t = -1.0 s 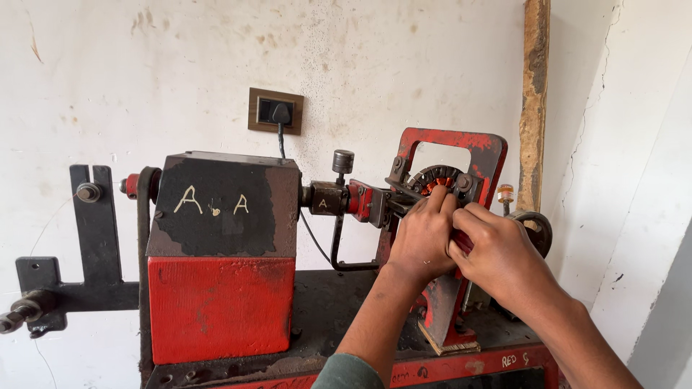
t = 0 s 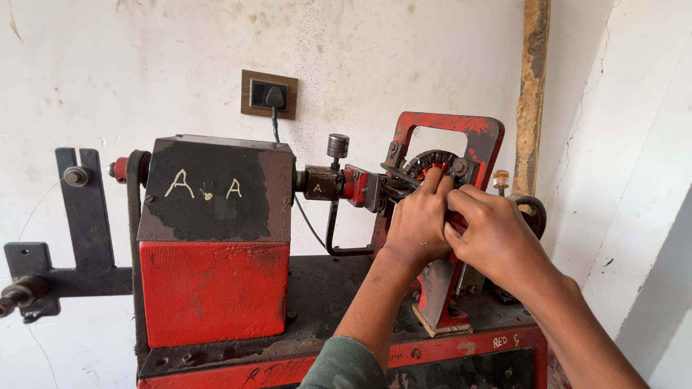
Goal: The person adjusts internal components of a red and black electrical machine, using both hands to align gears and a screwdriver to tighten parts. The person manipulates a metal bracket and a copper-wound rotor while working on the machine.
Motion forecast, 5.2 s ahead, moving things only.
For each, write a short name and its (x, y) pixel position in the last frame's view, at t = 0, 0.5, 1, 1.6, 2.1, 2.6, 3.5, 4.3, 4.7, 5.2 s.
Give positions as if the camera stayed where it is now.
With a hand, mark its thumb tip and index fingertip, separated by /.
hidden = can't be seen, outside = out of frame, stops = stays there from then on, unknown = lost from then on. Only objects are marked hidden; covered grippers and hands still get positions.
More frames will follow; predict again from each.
red-handled screwdriver: (455, 223) (450, 225) (445, 220) (456, 224) (469, 229) (463, 225) (436, 207) (441, 207) (443, 210) (441, 213)
left hand: (456, 220)/(447, 196) (439, 224)/(432, 189) (384, 219)/(375, 199) (411, 202)/(382, 197) (410, 200)/(385, 192) (412, 200)/(388, 191) (409, 203)/(385, 193) (421, 203)/(384, 204) (420, 203)/(378, 205) (419, 203)/(376, 208)
right hand: (446, 226)/(452, 215) (443, 235)/(457, 214) (447, 242)/(461, 228) (463, 244)/(476, 228) (479, 250)/(493, 233) (474, 247)/(487, 229) (437, 224)/(452, 211) (442, 224)/(458, 206) (445, 231)/(460, 212) (441, 231)/(458, 216)

